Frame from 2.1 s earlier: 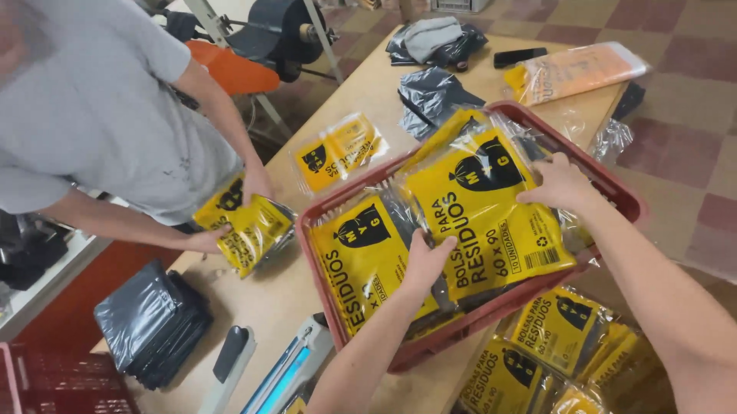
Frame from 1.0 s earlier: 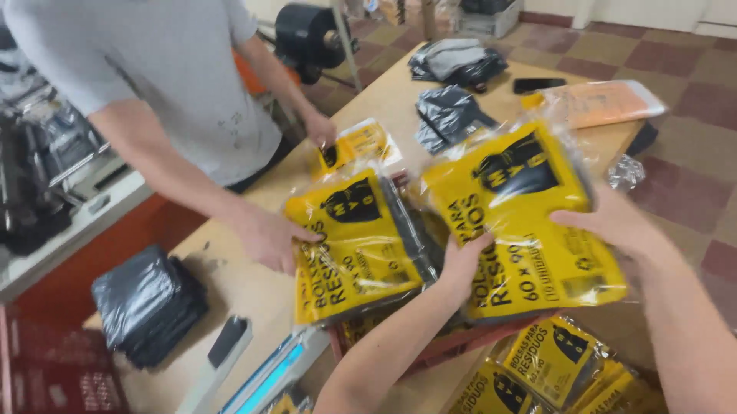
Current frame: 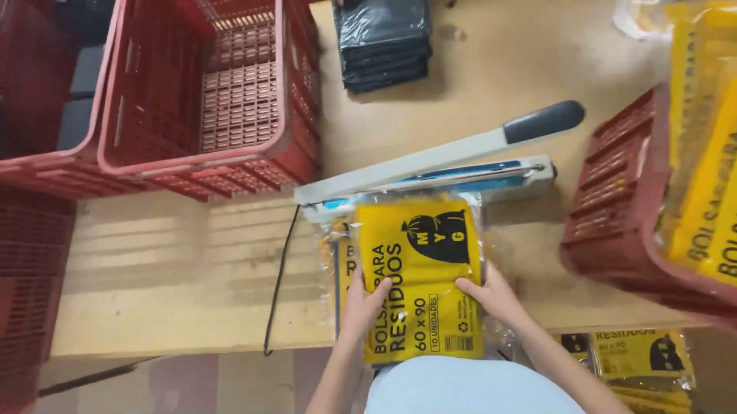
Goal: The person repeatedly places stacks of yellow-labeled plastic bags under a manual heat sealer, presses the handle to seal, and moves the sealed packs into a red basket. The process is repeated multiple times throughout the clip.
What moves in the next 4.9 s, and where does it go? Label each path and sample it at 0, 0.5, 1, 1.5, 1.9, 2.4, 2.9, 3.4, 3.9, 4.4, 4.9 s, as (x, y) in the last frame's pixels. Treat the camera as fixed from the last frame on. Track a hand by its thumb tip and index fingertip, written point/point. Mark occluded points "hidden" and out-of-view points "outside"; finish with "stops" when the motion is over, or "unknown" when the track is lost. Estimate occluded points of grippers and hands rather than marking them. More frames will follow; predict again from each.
yellow pack of trash bags: (419, 279) (404, 282) (407, 274) (417, 264) (418, 259) (415, 256) (418, 259) (415, 261) (418, 258) (413, 252) (422, 258)
left hand: (395, 280)/(373, 268) (357, 253)/(341, 249) (344, 220)/(345, 223) (348, 216)/(348, 213) (351, 212)/(352, 214) (349, 211)/(345, 207) (346, 211)/(342, 210) (366, 232)/(343, 229) (394, 249)/(361, 248) (395, 244)/(379, 255) (392, 242)/(378, 247)
right hand: (452, 284)/(462, 265) (449, 252)/(481, 230) (458, 198)/(463, 195) (459, 188)/(463, 188) (467, 186)/(478, 179) (451, 180)/(452, 178) (423, 153)/(446, 159) (421, 166)/(443, 163) stops

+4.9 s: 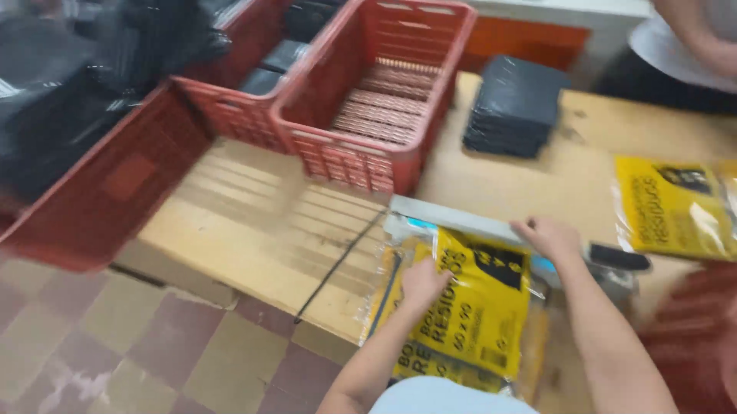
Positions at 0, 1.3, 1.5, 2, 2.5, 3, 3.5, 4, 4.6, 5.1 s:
yellow pack of trash bags: (474, 301) (334, 267) (331, 261) (323, 264) stops
yellow pack of trash bags: hidden (445, 316) (456, 325) (455, 322) (469, 306) (474, 304) (474, 309) (472, 313) (467, 309) (469, 308)
left hand: (452, 276)/(435, 276) (309, 250)/(302, 244) (311, 252)/(292, 230) (421, 262)/(420, 264) (428, 240)/(427, 244) (433, 234)/(433, 248) (434, 232)/(431, 241) (429, 238)/(427, 247) (424, 235)/(423, 242) (449, 269)/(433, 273)
right hand: (508, 221)/(526, 234) (468, 238)/(476, 251) (526, 282)/(537, 287) (526, 280)/(522, 273) (539, 260)/(550, 263) (540, 250)/(553, 255) (520, 205)/(538, 218) (512, 220)/(526, 234) (511, 222)/(525, 235) (506, 227)/(527, 237)

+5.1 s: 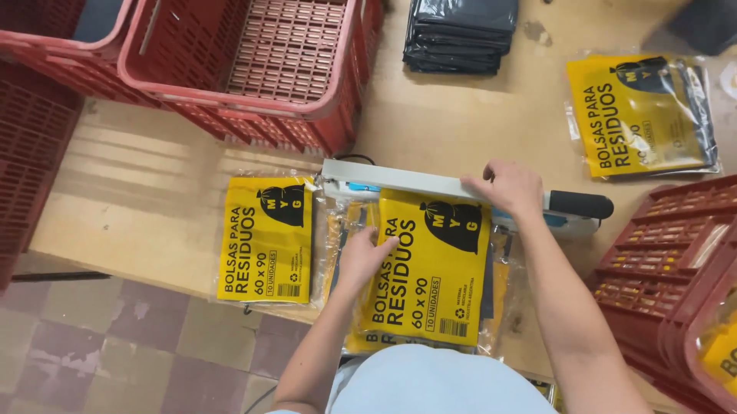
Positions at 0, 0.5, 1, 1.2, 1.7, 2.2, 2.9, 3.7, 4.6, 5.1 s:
yellow pack of trash bags: (428, 268) (432, 266) (429, 266) (429, 266) (327, 260) (269, 247) stops
yellow pack of trash bags: hidden hidden hidden hidden (432, 282) (421, 275) (423, 272) (426, 264) stops
left hand: (401, 239)/(386, 240) (405, 244)/(381, 236) (403, 257)/(393, 252) (399, 256)/(390, 245) (290, 260)/(289, 250) (342, 233)/(330, 224) (367, 205)/(368, 206) (370, 195)/(371, 195) (374, 244)/(371, 251) (399, 248)/(389, 243)
right hand: (462, 178)/(487, 182) (464, 176)/(488, 182) (459, 177)/(484, 184) (468, 173)/(484, 166) (468, 259)/(480, 251) (475, 224)/(489, 220) (491, 215)/(491, 215) (473, 149)/(493, 152) (461, 174)/(483, 183) (462, 172)/(487, 186)

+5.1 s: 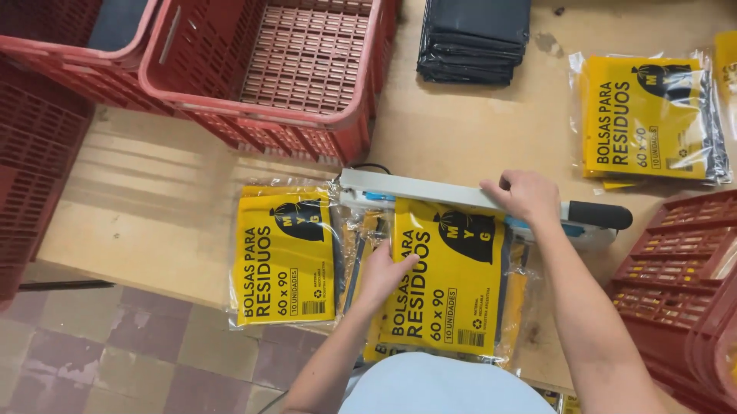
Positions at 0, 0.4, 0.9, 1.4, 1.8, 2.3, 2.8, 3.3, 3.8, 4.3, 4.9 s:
yellow pack of trash bags: (446, 276) (445, 280) (399, 277) (286, 256) stops
yellow pack of trash bags: hidden hidden (472, 307) (436, 296) (434, 301) (441, 291) (443, 275) (443, 274) (441, 278) (442, 277) (447, 278)
left hand: (420, 259)/(408, 254) (415, 263)/(404, 250) (360, 271)/(346, 254) (258, 253)/(235, 242) (387, 237)/(376, 232) (385, 223)/(385, 225) (387, 204)/(386, 207) (388, 204)/(388, 207) (390, 219)/(385, 221) (401, 248)/(392, 248) (431, 255)/(407, 241)
right hand: (481, 182)/(506, 196) (483, 182)/(501, 195) (493, 220)/(502, 218) (505, 242)/(513, 238) (515, 244)/(519, 244) (515, 229)/(518, 224) (515, 209)/(518, 209) (492, 154)/(515, 153) (480, 175)/(499, 188) (473, 180)/(497, 191) (481, 178)/(498, 189)

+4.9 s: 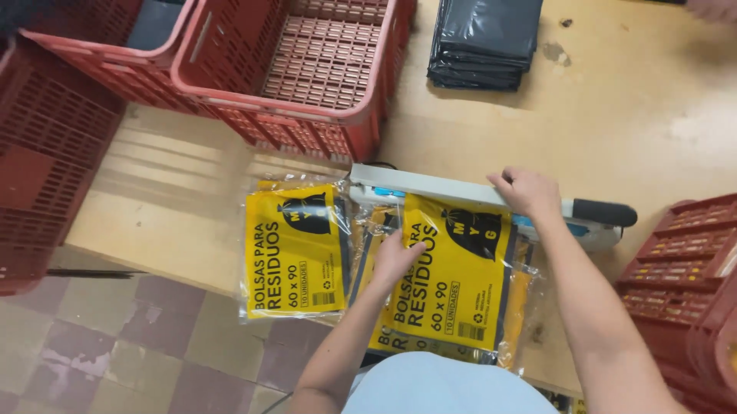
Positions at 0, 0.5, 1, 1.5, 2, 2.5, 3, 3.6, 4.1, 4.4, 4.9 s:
yellow pack of trash bags: (451, 273) (418, 270) (298, 245) (289, 247) stops
yellow pack of trash bags: hidden (476, 308) (441, 297) (443, 296) (454, 276) (454, 270) (450, 275) (458, 264) (459, 269) (451, 279) (347, 261)
left hand: (435, 248)/(413, 235) (379, 261)/(384, 253) (262, 235)/(253, 231) (404, 236)/(387, 222) (397, 210)/(396, 212) (397, 206)/(400, 207) (400, 205)/(400, 208) (432, 267)/(410, 250) (433, 269)/(415, 269) (425, 270)/(414, 273) (318, 267)/(311, 258)
right hand: (487, 176)/(504, 189) (527, 204)/(526, 216) (509, 241)/(524, 241) (517, 248)/(521, 240) (522, 217)/(533, 218) (508, 167)/(521, 165) (492, 174)/(509, 189) (488, 179)/(511, 197) (489, 179)/(511, 197) (513, 164)/(516, 177) (495, 258)/(492, 264)

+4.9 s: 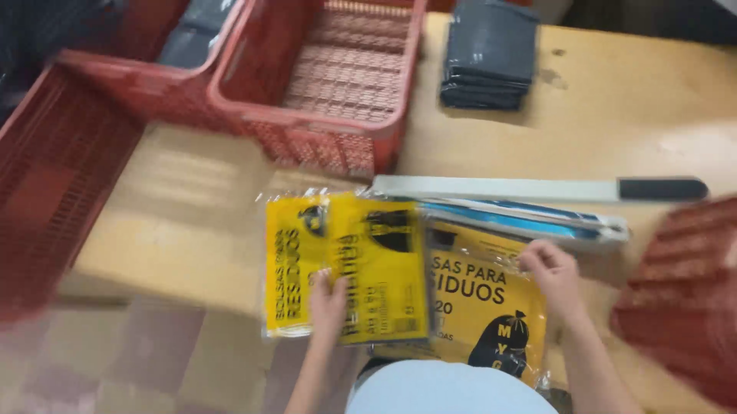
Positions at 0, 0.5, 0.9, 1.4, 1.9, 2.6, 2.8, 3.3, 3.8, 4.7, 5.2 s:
yellow pack of trash bags: (378, 269) (387, 245) (448, 227) stops
stack of yellow trash bag packs: hidden outside outside outside outside outside outside outside outside (471, 328) (461, 309)
left hand: (344, 278)/(335, 270) (386, 239)/(370, 225) outside outside outside outside outside outside outside (432, 270)/(404, 248) (427, 226)/(428, 223)
right hand: (524, 259)/(523, 264) outside outside outside outside outside outside outside outside (504, 328)/(503, 317) (523, 260)/(527, 257)

